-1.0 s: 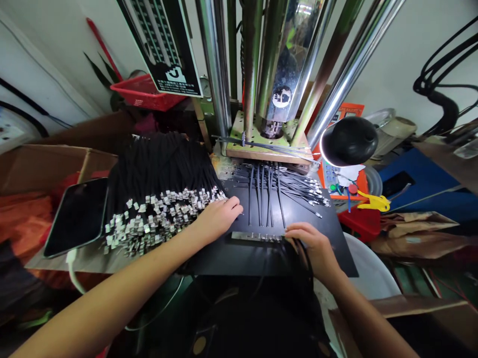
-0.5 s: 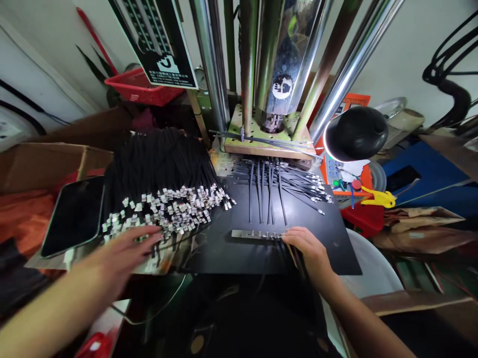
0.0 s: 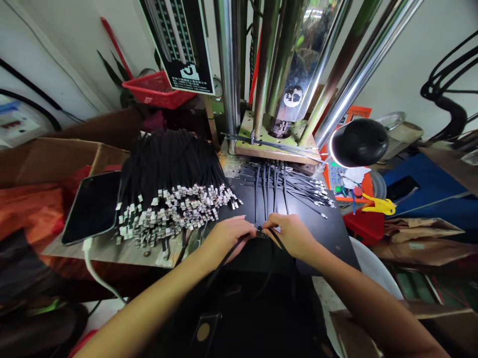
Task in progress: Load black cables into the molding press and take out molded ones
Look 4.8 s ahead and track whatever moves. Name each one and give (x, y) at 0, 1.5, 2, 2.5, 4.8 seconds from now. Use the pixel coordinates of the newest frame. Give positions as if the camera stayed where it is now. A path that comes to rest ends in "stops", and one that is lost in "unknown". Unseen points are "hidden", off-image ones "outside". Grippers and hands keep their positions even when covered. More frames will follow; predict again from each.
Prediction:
slotted metal jig bar: (259, 233) (269, 238) stops
bunch of black cables with metal plugs: (263, 244) hidden hidden hidden (273, 187)
bunch of black cables with molded ends: (270, 191) hidden hidden (295, 210) hidden

